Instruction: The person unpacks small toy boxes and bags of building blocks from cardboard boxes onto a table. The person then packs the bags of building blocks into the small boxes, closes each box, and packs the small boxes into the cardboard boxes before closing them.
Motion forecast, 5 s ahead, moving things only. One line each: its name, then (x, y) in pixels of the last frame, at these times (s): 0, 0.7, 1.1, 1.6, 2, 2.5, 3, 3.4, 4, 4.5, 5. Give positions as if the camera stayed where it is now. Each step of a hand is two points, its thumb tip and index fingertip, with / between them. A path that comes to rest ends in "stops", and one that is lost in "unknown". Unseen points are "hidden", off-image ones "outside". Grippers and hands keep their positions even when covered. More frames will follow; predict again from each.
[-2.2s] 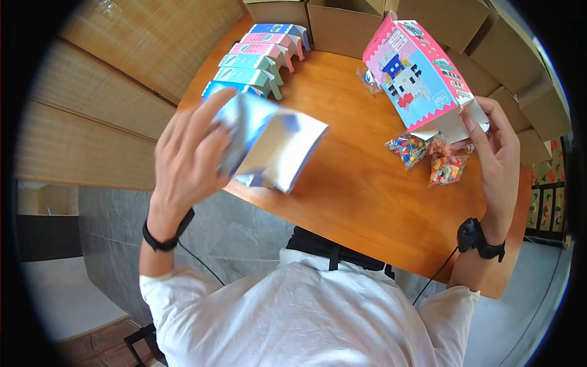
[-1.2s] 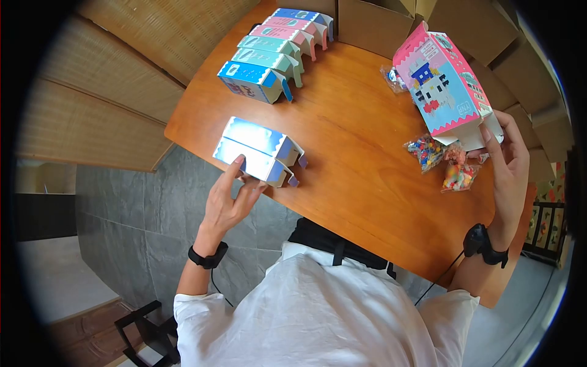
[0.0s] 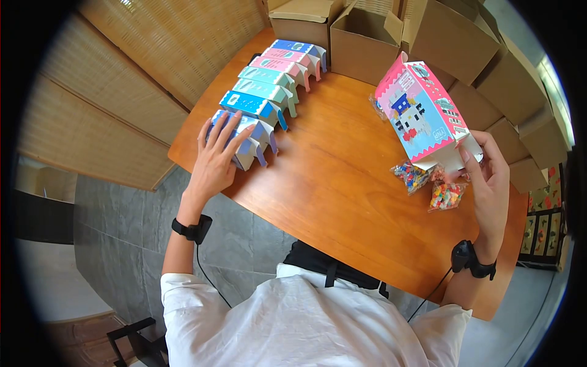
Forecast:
small blue toy box: (234, 145) (232, 133) stops
pink and light blue toy box: (422, 115) (401, 113) (417, 103) (449, 107) (462, 132) (462, 135) (464, 140) (463, 144) (462, 149) (471, 174) (372, 221)
left hand: (225, 157)/(252, 125) (262, 142)/(247, 103) (477, 114)/(416, 24) (519, 147)/(454, 6) (500, 200)/(524, 90) (502, 202)/(534, 78) (503, 176)/(510, 73) (508, 167)/(501, 75) (490, 181)/(505, 105) (484, 194)/(506, 100) (336, 230)/(361, 189)
right hand: (467, 148)/(461, 136) (459, 153)/(454, 138) (488, 167)/(496, 151) (494, 188)/(529, 154) (483, 200)/(530, 126) (477, 201)/(530, 128) (477, 206)/(529, 131) (473, 213)/(527, 133) (476, 211)/(527, 132) (482, 221)/(506, 144) (366, 250)/(379, 187)

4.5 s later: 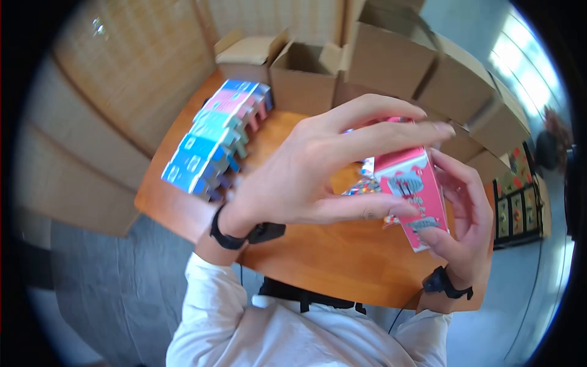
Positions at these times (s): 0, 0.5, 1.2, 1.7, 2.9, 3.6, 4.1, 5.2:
pink and light blue toy box: (410, 188) (331, 245) (181, 204) (187, 207) stops
open cardboard box with upright lid: (390, 50) (390, 50) (390, 50) (390, 50) outside (307, 28) stops
left hand: (403, 213)/(420, 116) (287, 262)/(300, 223) (167, 216)/(166, 196) (161, 210)/(157, 181) outside (298, 25)/(290, 11) (295, 15)/(292, 10) (366, 96)/(357, 77)
right hand: (418, 234)/(439, 152) (315, 277)/(315, 220) (325, 254)/(323, 202) (338, 241)/(344, 186) (520, 196)/(524, 170) (494, 182)/(494, 158) (483, 177)/(482, 153) (377, 76)/(381, 73)

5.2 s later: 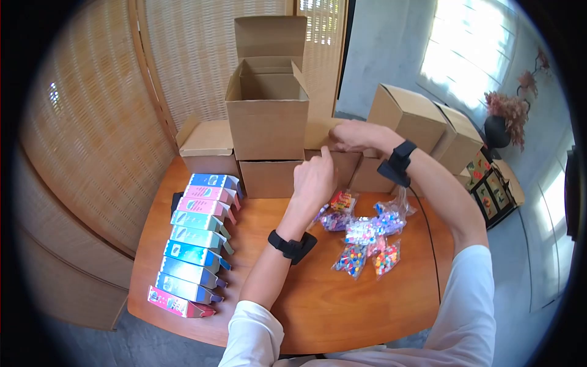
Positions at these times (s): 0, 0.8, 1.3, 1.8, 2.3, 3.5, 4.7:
left hand: (336, 172)/(323, 155) (321, 168)/(319, 156) (319, 167)/(319, 154) (323, 168)/(320, 153) (328, 169)/(316, 159) (322, 166)/(312, 161) (319, 170)/(312, 158)
right hand: (339, 146)/(341, 140) (347, 143)/(342, 131) (337, 124)/(340, 130) (330, 145)/(328, 144) (344, 147)/(347, 146) (305, 144)/(314, 144) (322, 144)/(322, 142)

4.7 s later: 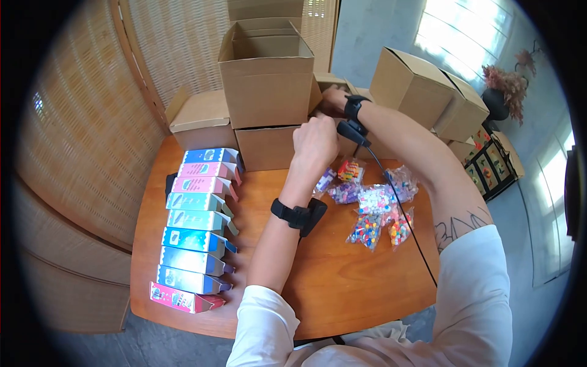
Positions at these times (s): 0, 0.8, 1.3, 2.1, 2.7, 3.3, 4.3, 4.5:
cardboard box with tuck-in lid: (335, 124) (343, 131) (350, 130) (369, 133) stops
bunch of grey, pink and brown toy boxes: hidden (356, 72) (389, 73) (383, 110) (267, 83) (425, 116) (446, 138) (454, 131)
left hand: (327, 135)/(318, 122) (332, 123)/(319, 107) (332, 113)/(321, 101) (359, 89)/(352, 64) (186, 123)/(228, 65) (418, 115)/(380, 70) (441, 174)/(411, 117) (462, 178)/(424, 109)
right hand: (323, 111)/(322, 109) (336, 58)/(352, 56) (402, 57)/(386, 61) (460, 84)/(420, 57) (350, 179)/(352, 169) (423, 183)/(452, 142) (457, 171)/(447, 148) (462, 162)/(454, 154)

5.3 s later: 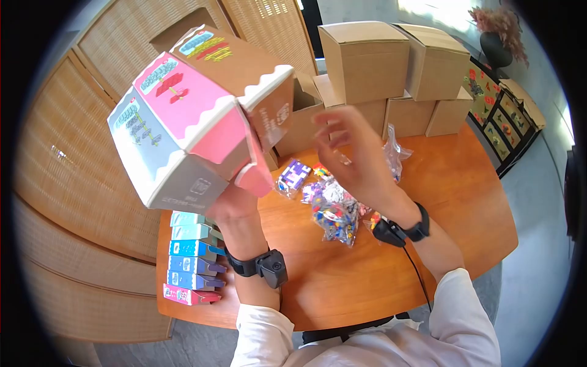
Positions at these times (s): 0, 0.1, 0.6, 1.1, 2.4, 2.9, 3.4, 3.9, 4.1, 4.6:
bunch of grey, pink and brown toy boxes: (202, 119) (216, 115) (263, 107) (259, 108) (222, 127) (354, 126) (356, 129) (355, 139) (353, 134) (339, 134)
bag of blue and white blocks: hidden hidden hidden hidden (342, 198) (344, 202) (347, 208) (354, 223) stops
left hand: (163, 160)/(189, 117) (178, 158)/(202, 120) (189, 157)/(229, 115) (183, 159)/(202, 120) (233, 156)/(145, 175) (375, 168)/(323, 69) (376, 172)/(286, 63) (380, 180)/(323, 60) (380, 180)/(289, 56) (358, 152)/(269, 58)
right hand: (315, 149)/(322, 118) (311, 161)/(329, 103) (332, 154)/(364, 95) (342, 146)/(351, 110) (341, 176)/(344, 169) (410, 112)/(413, 69) (410, 153)/(456, 55) (396, 189)/(391, 138) (382, 189)/(405, 156) (391, 172)/(396, 156)

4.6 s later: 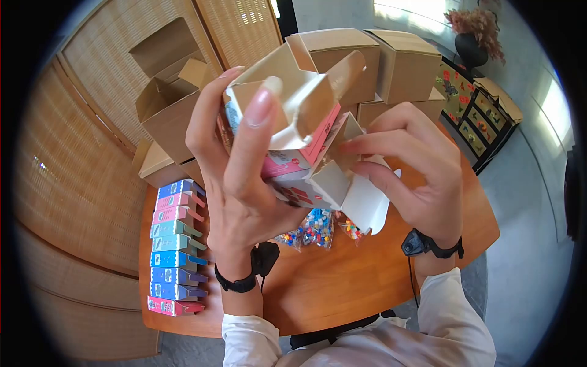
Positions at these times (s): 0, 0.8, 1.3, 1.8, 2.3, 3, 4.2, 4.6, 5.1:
bunch of grey, pink and brown toy boxes: (303, 138) (235, 119) (224, 133) (277, 130) (296, 130) (303, 114) (353, 132) (358, 138) (367, 147)
bag of white and pink blocks: (335, 156) (396, 75) (326, 212) (313, 274) stops
left hand: (325, 155)/(234, 71) (283, 140)/(134, 94) (152, 174)/(165, 129) (214, 138)/(242, 104) (266, 135)/(262, 103) (226, 150)/(211, 107) (341, 158)/(293, 78) (359, 191)/(328, 89) (371, 198)/(354, 115)
right hand: (357, 172)/(360, 156) (442, 87)/(436, 86) (311, 151)/(310, 141) (322, 156)/(332, 87) (316, 136)/(352, 73) (360, 101)/(376, 76) (370, 102)/(373, 73) (361, 108)/(356, 84) (375, 88)/(354, 88)

